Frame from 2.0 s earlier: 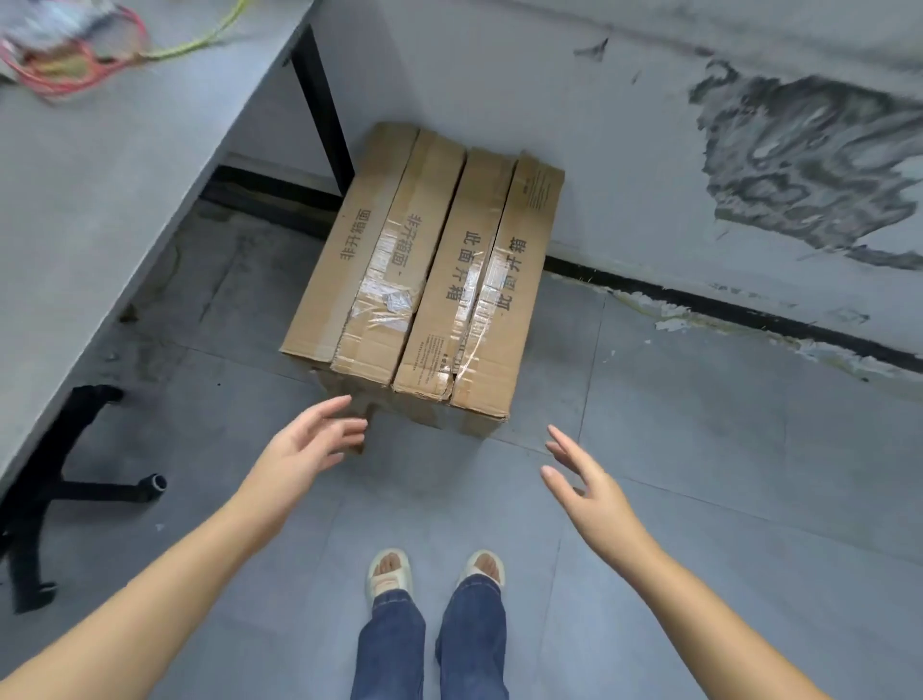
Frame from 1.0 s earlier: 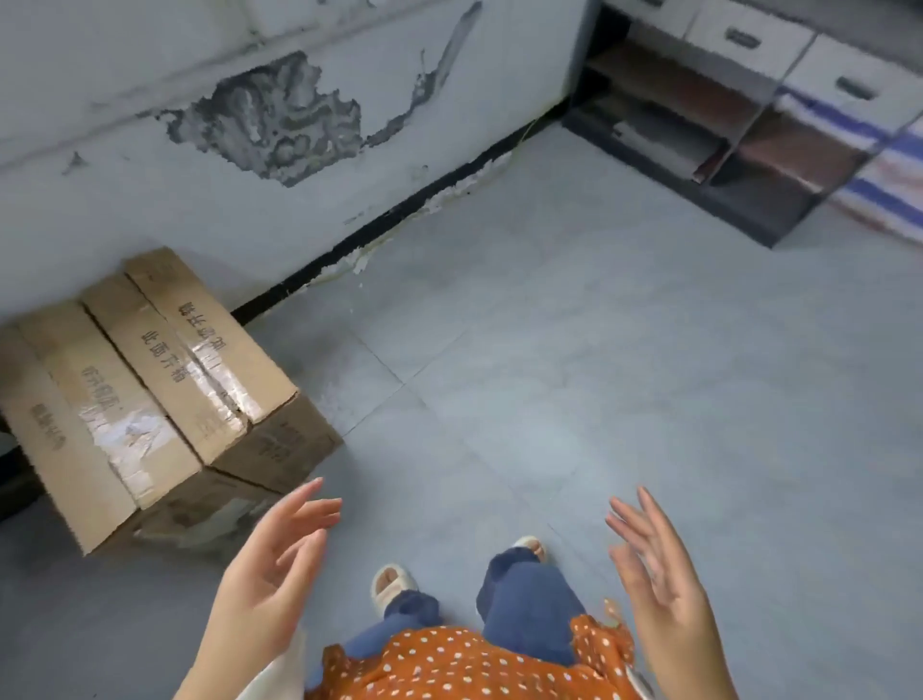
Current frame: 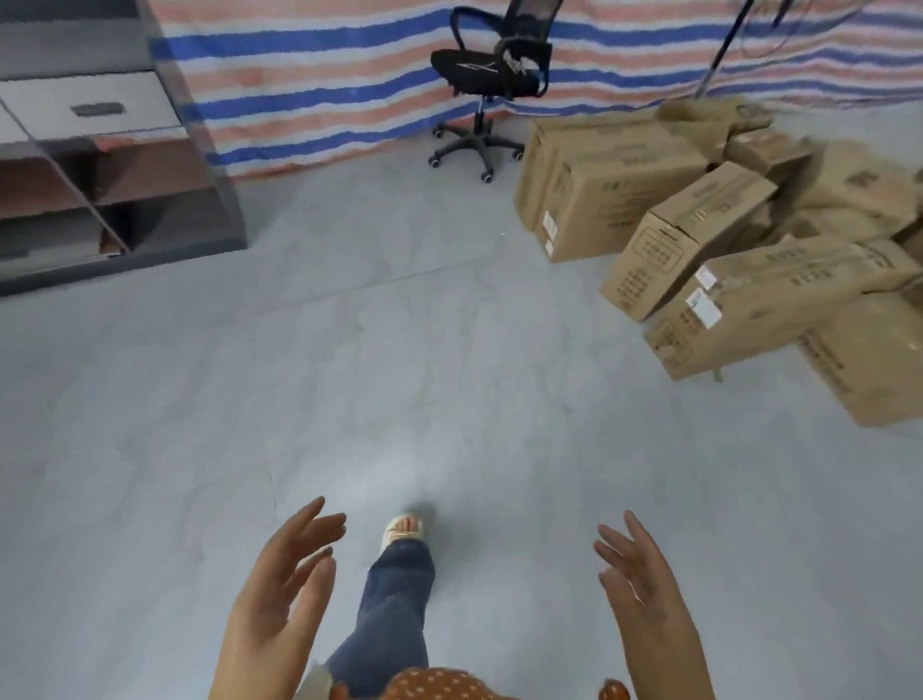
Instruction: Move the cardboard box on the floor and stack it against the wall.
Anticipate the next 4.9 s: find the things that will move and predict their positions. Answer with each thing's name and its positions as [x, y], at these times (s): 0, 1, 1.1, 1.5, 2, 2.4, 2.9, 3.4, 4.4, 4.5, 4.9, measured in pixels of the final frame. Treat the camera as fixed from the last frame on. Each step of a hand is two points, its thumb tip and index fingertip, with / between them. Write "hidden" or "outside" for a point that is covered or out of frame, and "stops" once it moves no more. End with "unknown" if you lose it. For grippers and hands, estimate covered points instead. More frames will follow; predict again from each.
long cardboard box with white labels and handwriting: [772, 303] [772, 303] [772, 303] [772, 303] [772, 303] [772, 303] [760, 303] [810, 257] [761, 10] [728, 11] [553, 72]
left hand: [340, 559]/[336, 520] [607, 182]/[627, 158] [641, 176]/[664, 149] [704, 148]/[726, 129] [754, 144]/[777, 132] [749, 240]/[737, 240] [731, 260]/[727, 263] [788, 188]/[786, 192] [797, 15]/[775, 17] [778, 20]/[754, 24] [644, 93]/[622, 88]
right hand: [594, 566]/[615, 525] [759, 250]/[777, 229] [789, 242]/[808, 213] [844, 185]/[855, 191] [850, 209]/[862, 202] [779, 289]/[782, 299] [767, 292]/[765, 303] [845, 225]/[841, 232] [875, 31]/[866, 31] [863, 18]/[840, 30] [710, 52]/[665, 75]

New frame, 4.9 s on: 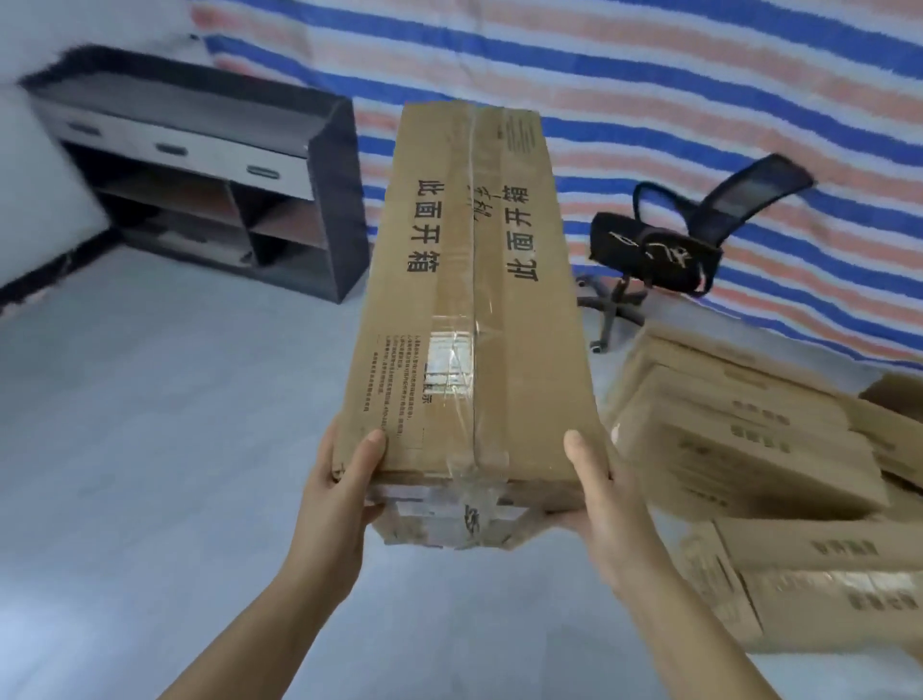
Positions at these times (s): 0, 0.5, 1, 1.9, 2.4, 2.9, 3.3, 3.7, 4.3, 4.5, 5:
long cardboard box with white labels and handwriting: [467, 310] outside outside outside outside outside outside outside outside stops
left hand: [374, 434]/[375, 404] outside outside unknown
right hand: [555, 431]/[549, 405] outside outside outside outside outside outside outside outside outside outside

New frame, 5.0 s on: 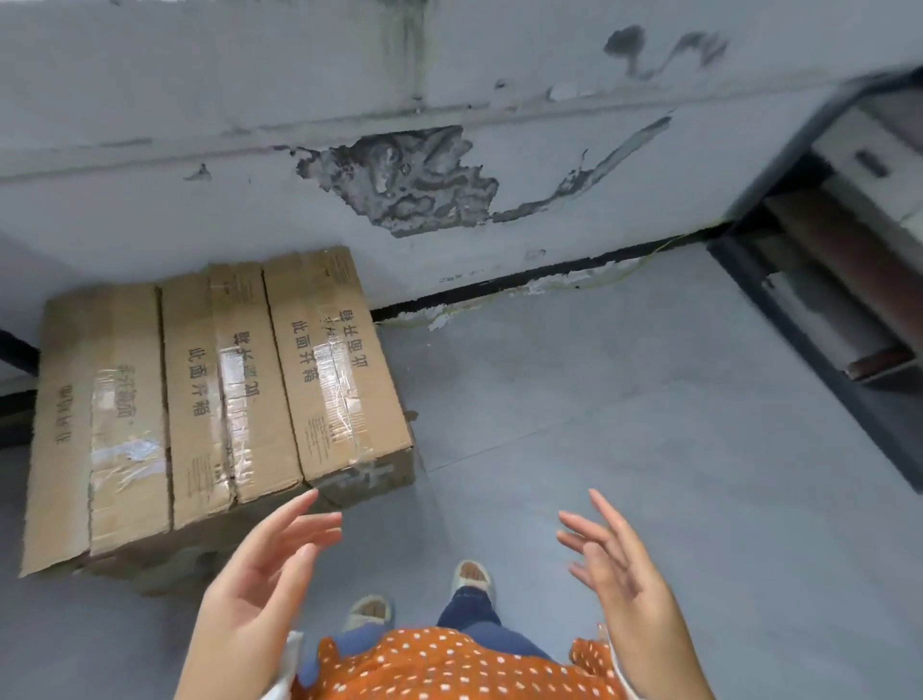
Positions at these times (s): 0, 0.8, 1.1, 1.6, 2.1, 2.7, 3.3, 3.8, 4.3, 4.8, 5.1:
left hand: [312, 555]/[326, 498] outside outside outside outside unknown
right hand: [596, 572]/[581, 496] outside unknown

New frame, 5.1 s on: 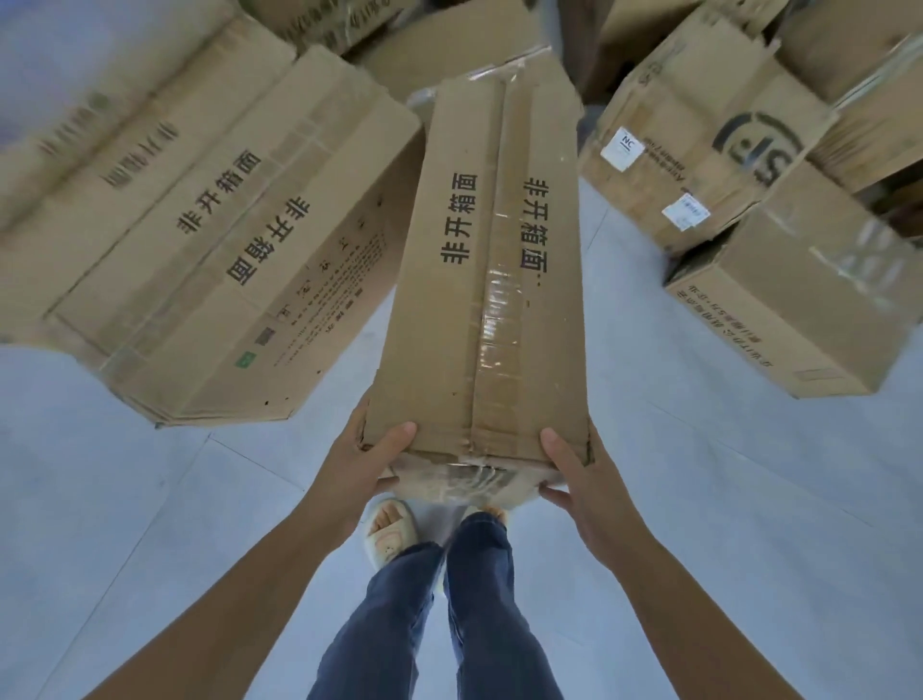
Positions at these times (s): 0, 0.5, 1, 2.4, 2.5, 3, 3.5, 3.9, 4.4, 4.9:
long cardboard box with brown tape: [490, 274] [572, 130] hidden hidden hidden hidden hidden outside outside outside
left hand: [416, 423]/[401, 391] [431, 595]/[367, 388] unknown
right hand: [539, 426]/[557, 393] [817, 588]/[853, 488] unknown

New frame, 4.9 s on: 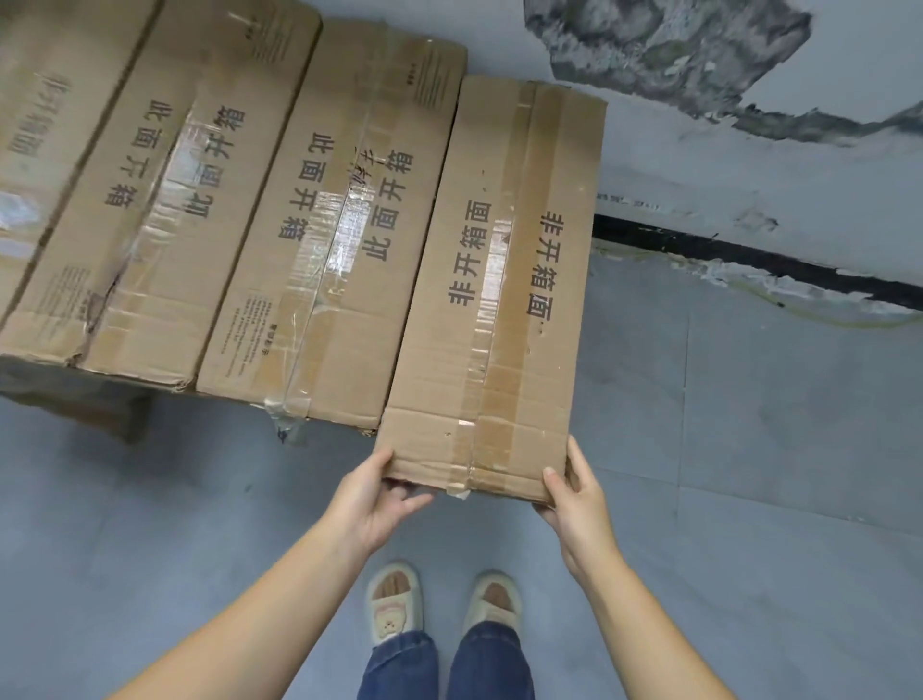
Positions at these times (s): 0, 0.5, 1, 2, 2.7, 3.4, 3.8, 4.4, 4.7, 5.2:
long cardboard box with brown tape: [498, 286] [503, 253] [469, 291] [469, 291] hidden hidden hidden hidden hidden hidden
left hand: [396, 449]/[418, 448] [390, 434]/[396, 427] outside unknown
right hand: [545, 472]/[552, 428] [548, 443]/[567, 419] unknown

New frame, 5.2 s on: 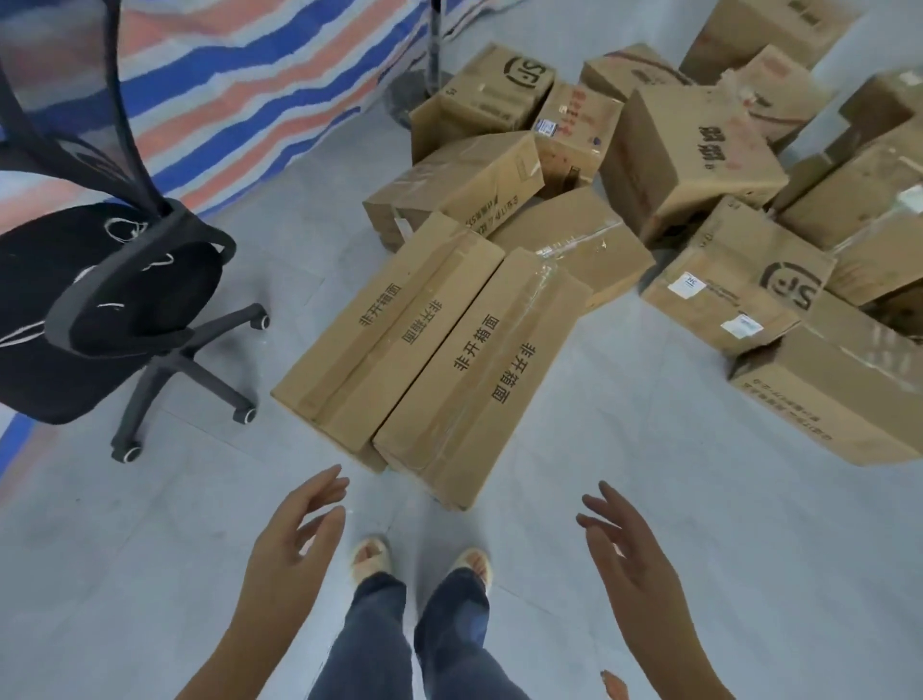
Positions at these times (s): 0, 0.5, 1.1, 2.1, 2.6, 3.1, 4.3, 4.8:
long cardboard box with green side logo: [486, 375] [496, 369] [507, 386] [563, 215] [512, 174] [314, 384] hidden hidden
left hand: [340, 503]/[353, 474] [386, 428]/[390, 436] [437, 442]/[429, 435] [429, 310]/[440, 300] [553, 360]/[478, 331] outside unknown
right hand: [586, 521]/[591, 486] [465, 470]/[483, 466] [502, 464]/[511, 468] [632, 372]/[639, 336] [767, 332]/[702, 291] [602, 532]/[550, 483] unknown

